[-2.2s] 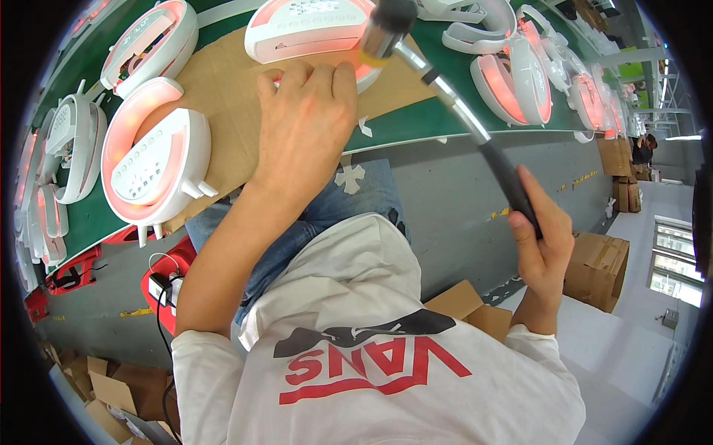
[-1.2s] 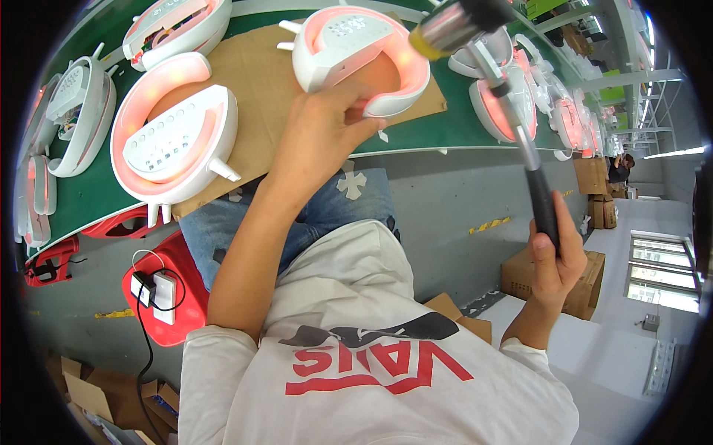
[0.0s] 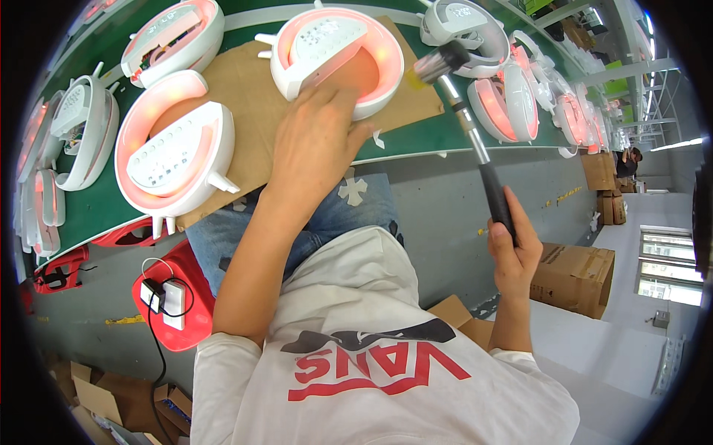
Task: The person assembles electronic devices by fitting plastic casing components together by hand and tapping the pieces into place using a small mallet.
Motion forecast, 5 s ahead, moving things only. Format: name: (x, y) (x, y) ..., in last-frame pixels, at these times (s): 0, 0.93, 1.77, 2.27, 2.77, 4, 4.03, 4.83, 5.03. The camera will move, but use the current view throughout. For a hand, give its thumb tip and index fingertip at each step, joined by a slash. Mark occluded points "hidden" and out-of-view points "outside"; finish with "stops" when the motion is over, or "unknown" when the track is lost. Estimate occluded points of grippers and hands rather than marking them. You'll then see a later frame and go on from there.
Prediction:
small mallet with black grip: (471, 133) (420, 101) (432, 94) (418, 105) (410, 84) stops
white G-shaped clock lamp: (338, 60) (355, 61) (346, 57) outside outside stops
white G-shaped clock lamp: (175, 149) (175, 149) (175, 149) (175, 149) (175, 149) (271, 83) (272, 84) (290, 65) (297, 65)
left hand: (362, 117)/(357, 86) (362, 151)/(370, 105) (325, 62)/(347, 15) outside outside (235, 168)/(181, 50) (238, 168)/(185, 48) (249, 65)/(220, 29) (249, 90)/(216, 28)
right hand: (499, 224)/(507, 189) (433, 175)/(431, 141) (451, 168)/(463, 133) (437, 176)/(446, 144) (445, 153)/(434, 126) (320, 145)/(331, 67) (321, 147)/(331, 70) (342, 94)/(343, 59) (348, 104)/(356, 58)

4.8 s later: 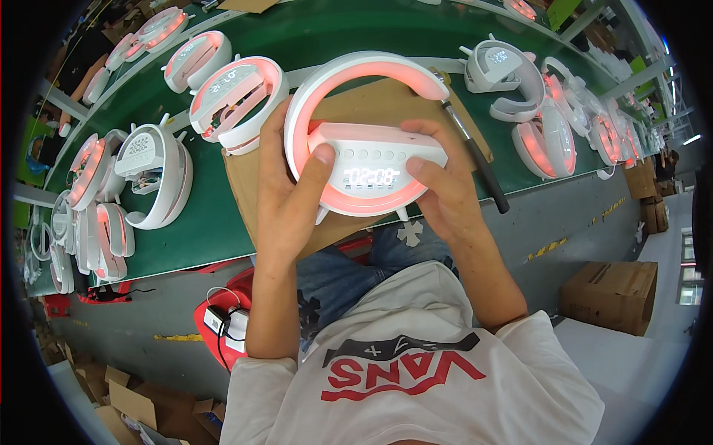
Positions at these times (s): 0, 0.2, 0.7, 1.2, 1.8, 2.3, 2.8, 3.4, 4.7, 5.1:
white G-shaped clock lamp: (368, 139) (376, 142) (387, 147) (468, 136) (416, 133) (391, 146) (373, 146) (377, 145) (385, 138) (389, 159)
left hand: (336, 144)/(296, 100) (342, 169)/(295, 102) (327, 208)/(311, 128) (435, 231)/(429, 154) (316, 197)/(290, 121) (345, 205)/(301, 113) (331, 177)/(294, 109) (345, 180)/(308, 112) (341, 182)/(305, 132) (367, 217)/(332, 126)
right hand: (413, 163)/(408, 126) (418, 173)/(419, 126) (439, 173)/(428, 129) (453, 151)/(417, 134) (480, 164)/(470, 120) (435, 203)/(447, 149) (427, 165)/(423, 131) (429, 166)/(428, 135) (455, 142)/(443, 101) (451, 172)/(450, 87)

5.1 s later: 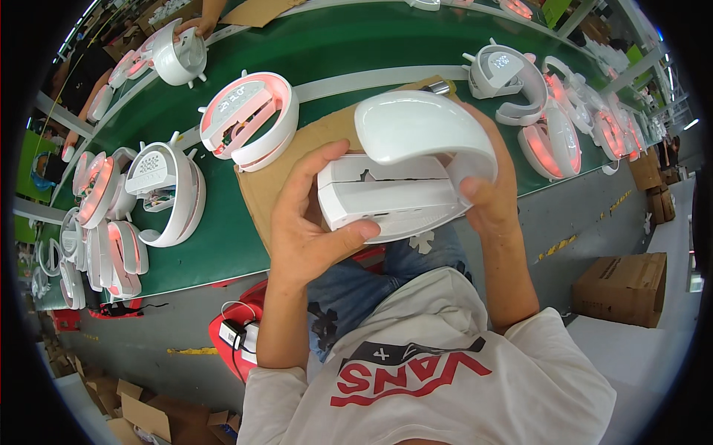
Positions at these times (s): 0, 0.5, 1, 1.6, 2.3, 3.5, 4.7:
white G-shaped clock lamp: (403, 172) (393, 163) (388, 161) (371, 160) (369, 157) (194, 98) (194, 98)
white G-shaped clock lamp: (248, 120) (248, 120) (248, 120) (248, 120) (248, 120) (284, 131) (315, 160)
left hand: (384, 230)/(345, 141) (352, 199)/(324, 137) (349, 187)/(323, 138) (312, 188)/(303, 135) (311, 181)/(301, 134) (307, 180)/(313, 148) (292, 182)/(276, 154)
right hand: (463, 183)/(456, 97) (436, 184)/(442, 102) (462, 155)/(442, 98) (465, 181)/(442, 89) (457, 165)/(438, 94) (312, 90)/(308, 75) (349, 146)/(351, 117)

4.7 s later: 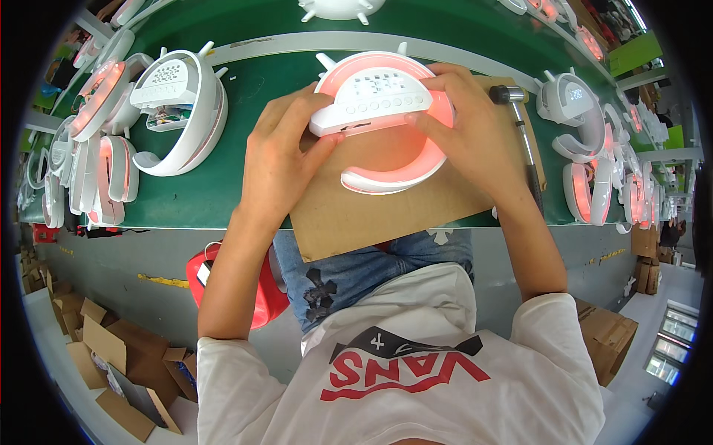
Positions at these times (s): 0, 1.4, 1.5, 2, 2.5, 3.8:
small mallet with black grip: (526, 150) (526, 150) (526, 150) (540, 170) (545, 177) (512, 199)
white G-shaped clock lamp: (381, 120) (440, 151) (442, 154) (484, 135) (452, 99) (435, 96)
left hand: (335, 133)/(329, 97) (393, 105)/(395, 82) (407, 89)/(404, 75) (468, 138)/(440, 101) (434, 141)/(456, 85) (384, 130)/(423, 76)
right hand: (417, 115)/(426, 85) (496, 144)/(509, 109) (527, 161)/(541, 133) (529, 193)/(526, 184) (541, 235)/(540, 200) (523, 266)/(526, 218)

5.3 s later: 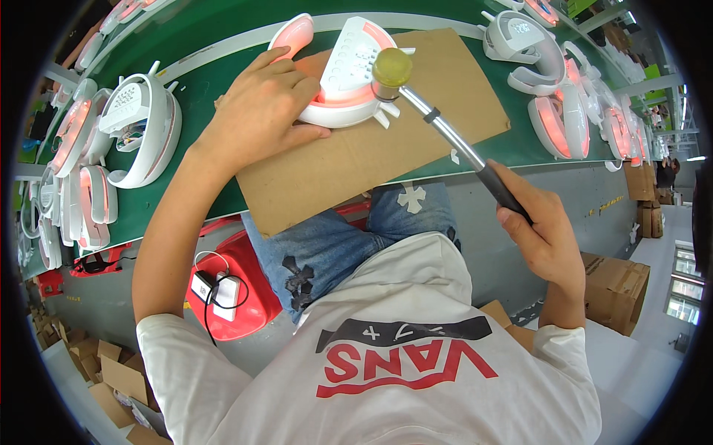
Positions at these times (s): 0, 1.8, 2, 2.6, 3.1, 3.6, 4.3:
small mallet with black grip: (455, 138) (416, 146) (420, 144) (404, 156) (438, 152) (453, 154) (431, 164)
left hand: (315, 132)/(310, 90) (298, 103)/(289, 51) (294, 124)/(285, 80) (319, 147)/(317, 114) (304, 132)/(325, 105) (299, 128)/(321, 104) (280, 124)/(284, 72)
right hand: (508, 216)/(495, 166) (475, 227)/(461, 175) (471, 226)/(459, 175) (453, 228)/(442, 181) (476, 229)/(469, 181) (490, 243)/(481, 190) (485, 242)/(475, 191)

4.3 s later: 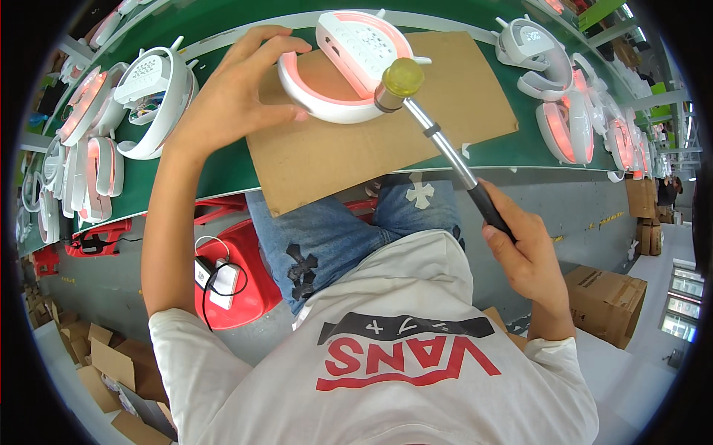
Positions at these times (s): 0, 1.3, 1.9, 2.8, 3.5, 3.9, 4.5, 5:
small mallet with black grip: (446, 149) (461, 133) (430, 144) (457, 117) (396, 60) (417, 55) (410, 56) (427, 62)
white G-shaped clock lamp: (345, 67) (346, 76) (352, 80) (349, 76) (356, 75) (350, 82) (344, 84) (353, 84)
left hand: (298, 107)/(307, 56) (329, 129)/(337, 98) (344, 132)/(355, 105) (352, 140)/(354, 113) (348, 141)/(364, 97) (329, 143)/(320, 82) (332, 146)/(324, 104) (316, 143)/(312, 90)
right hand: (493, 230)/(484, 181) (492, 217)/(488, 168) (461, 216)/(458, 170) (453, 197)/(470, 147) (395, 135)/(389, 107) (396, 122)/(389, 111) (393, 123)/(389, 104) (412, 125)/(408, 104)

